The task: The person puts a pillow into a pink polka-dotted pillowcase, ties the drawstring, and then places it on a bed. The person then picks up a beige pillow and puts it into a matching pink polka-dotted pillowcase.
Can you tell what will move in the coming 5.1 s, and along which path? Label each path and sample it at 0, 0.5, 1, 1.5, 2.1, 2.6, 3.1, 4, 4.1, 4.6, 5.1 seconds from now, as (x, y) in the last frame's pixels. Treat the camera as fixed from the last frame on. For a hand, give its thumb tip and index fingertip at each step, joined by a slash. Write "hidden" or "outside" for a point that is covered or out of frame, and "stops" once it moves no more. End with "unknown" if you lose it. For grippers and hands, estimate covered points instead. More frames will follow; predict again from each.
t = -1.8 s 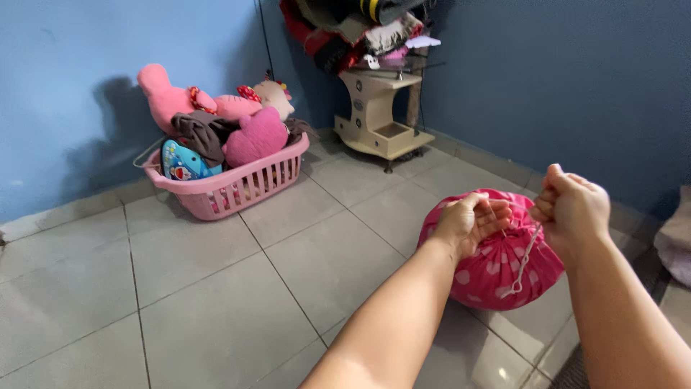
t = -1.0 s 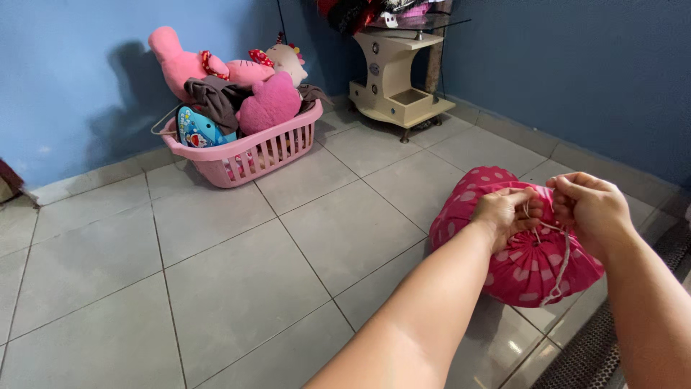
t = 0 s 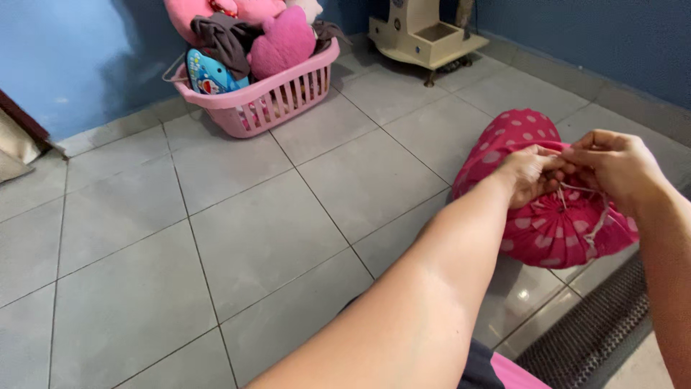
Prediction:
pink polka-dot bolster pillow: (537, 194) (537, 199) (536, 200) (534, 204) (531, 203) (531, 199) (539, 203) (539, 222) (538, 234) (539, 238) (533, 239)
left hand: (562, 157)/(564, 156) (562, 169)/(558, 168) (560, 171)/(556, 171) (562, 180)/(557, 180) (555, 185)/(542, 184) (537, 175)/(528, 176) (539, 176)/(534, 178) (578, 86)/(573, 91) (566, 126)/(557, 130) (559, 129)/(551, 139) (517, 125)/(511, 133)
right hand: (570, 148)/(568, 153) (571, 153)/(568, 164) (576, 165)/(566, 166) (569, 180)/(564, 186) (555, 193)/(557, 206) (550, 180)/(543, 181) (559, 171)/(552, 182) (620, 68)/(613, 86) (590, 122)/(592, 129) (587, 131)/(593, 133) (612, 165)/(603, 178)

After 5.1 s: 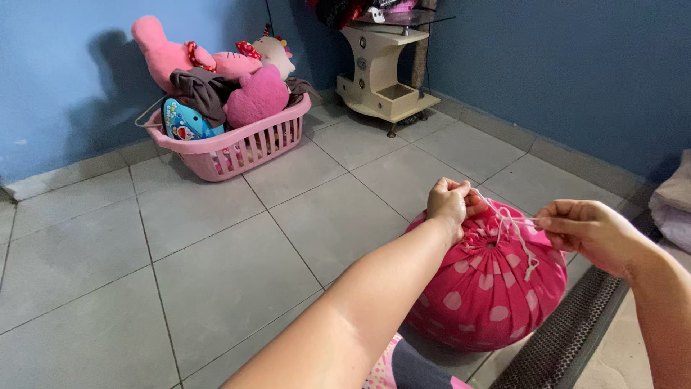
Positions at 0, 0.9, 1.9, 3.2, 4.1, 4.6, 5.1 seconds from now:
pink polka-dot bolster pillow: (488, 281) (478, 274) (497, 282) (487, 278) (484, 285) (473, 264) (474, 273)
left hand: (468, 180)/(464, 186) (450, 165)/(447, 169) (496, 167)/(502, 181) (466, 169)/(450, 169) (501, 189)/(466, 190) (444, 164)/(434, 162) (468, 168)/(441, 175)
right hand: (545, 216)/(539, 227) (553, 220)/(553, 214) (586, 199)/(597, 206) (668, 179)/(653, 193) (598, 206)/(601, 222) (596, 187)/(593, 193) (614, 186)/(617, 200)

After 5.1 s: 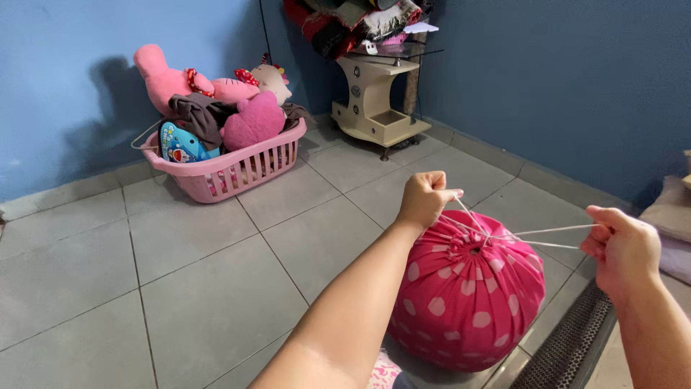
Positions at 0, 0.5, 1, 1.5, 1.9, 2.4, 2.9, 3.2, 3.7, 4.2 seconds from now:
pink polka-dot bolster pillow: (466, 294) (465, 286) (469, 282) (469, 276) (478, 297) (495, 307) (480, 286) (453, 282) (481, 290) (529, 273)
left hand: (458, 192)/(432, 198) (446, 197)/(423, 198) (445, 191)/(423, 197) (441, 191)/(429, 193) (525, 265)/(508, 242) (555, 285)/(546, 283) (508, 211)/(512, 218) (499, 189)/(500, 191) (545, 240)/(545, 204) (541, 283)/(526, 200)
right hand: (596, 209)/(599, 223) (607, 217)/(614, 227) (616, 220)/(626, 229) (626, 215)/(631, 225) (635, 189)/(649, 212) (625, 188)/(620, 203) (544, 198)/(567, 174) (454, 271)/(510, 204) (517, 258)/(536, 249) (616, 246)/(610, 230)

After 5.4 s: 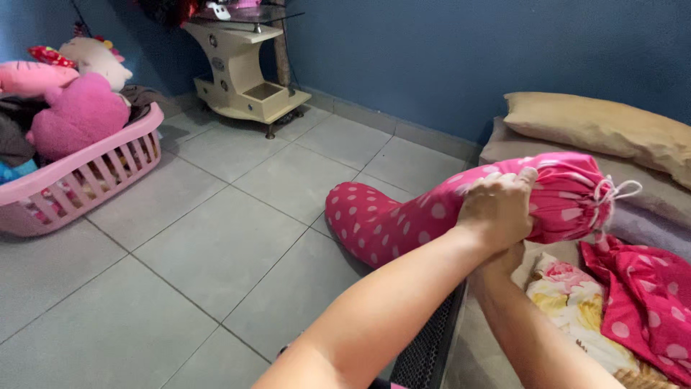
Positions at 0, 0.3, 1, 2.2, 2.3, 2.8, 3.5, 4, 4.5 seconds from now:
pink polka-dot bolster pillow: (453, 214) (469, 218) (459, 206) outside outside outside outside outside outside
left hand: (533, 206)/(535, 177) (459, 190)/(448, 185) (378, 234)/(383, 243) outside outside outside outside outside outside
right hand: (487, 214)/(496, 200) (493, 223)/(516, 210) (494, 216)/(508, 185) outside outside unknown

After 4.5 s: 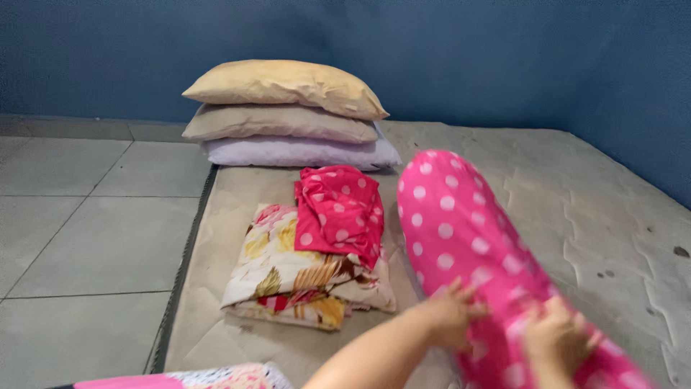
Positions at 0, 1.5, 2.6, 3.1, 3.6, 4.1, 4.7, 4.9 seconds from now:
pink polka-dot bolster pillow: (491, 281) (494, 253) stops
yellowish-beige pillow: (286, 86) (286, 86) (286, 86) (286, 86) (286, 86) (286, 86) (286, 86) (253, 71)
left hand: (471, 359)/(494, 308) (320, 255)/(332, 211) (259, 161)/(268, 124) (263, 133)/(272, 101) (257, 85)/(259, 48) (278, 119)/(276, 94) (264, 130)/(271, 113) (264, 116)/(264, 115)
right hand: (525, 308)/(550, 312) (345, 253)/(372, 219) (279, 124)/(302, 95) (280, 128)/(303, 99) (287, 109)/(311, 78) (283, 115)/(297, 82) (275, 128)/(287, 96) (285, 136)/(293, 103)

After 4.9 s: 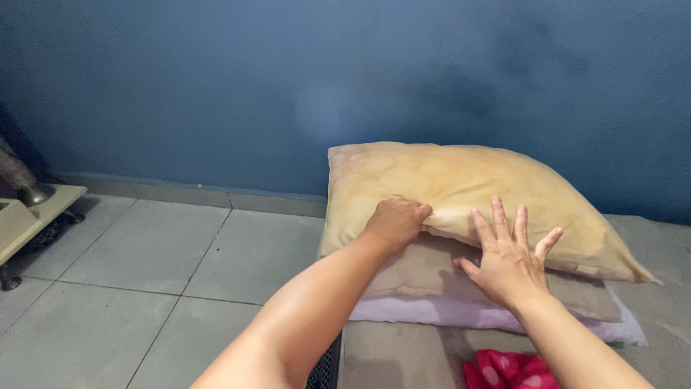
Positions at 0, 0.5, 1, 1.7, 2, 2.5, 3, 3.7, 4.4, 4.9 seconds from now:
yellowish-beige pillow: (470, 203) (461, 259) outside outside outside outside (457, 388) outside outside outside
left hand: (420, 222)/(419, 219) (402, 299)/(415, 274) outside outside outside outside outside outside outside outside
right hand: (457, 264)/(474, 208) (520, 304)/(511, 256) outside outside outside outside outside/(550, 378) outside outside outside

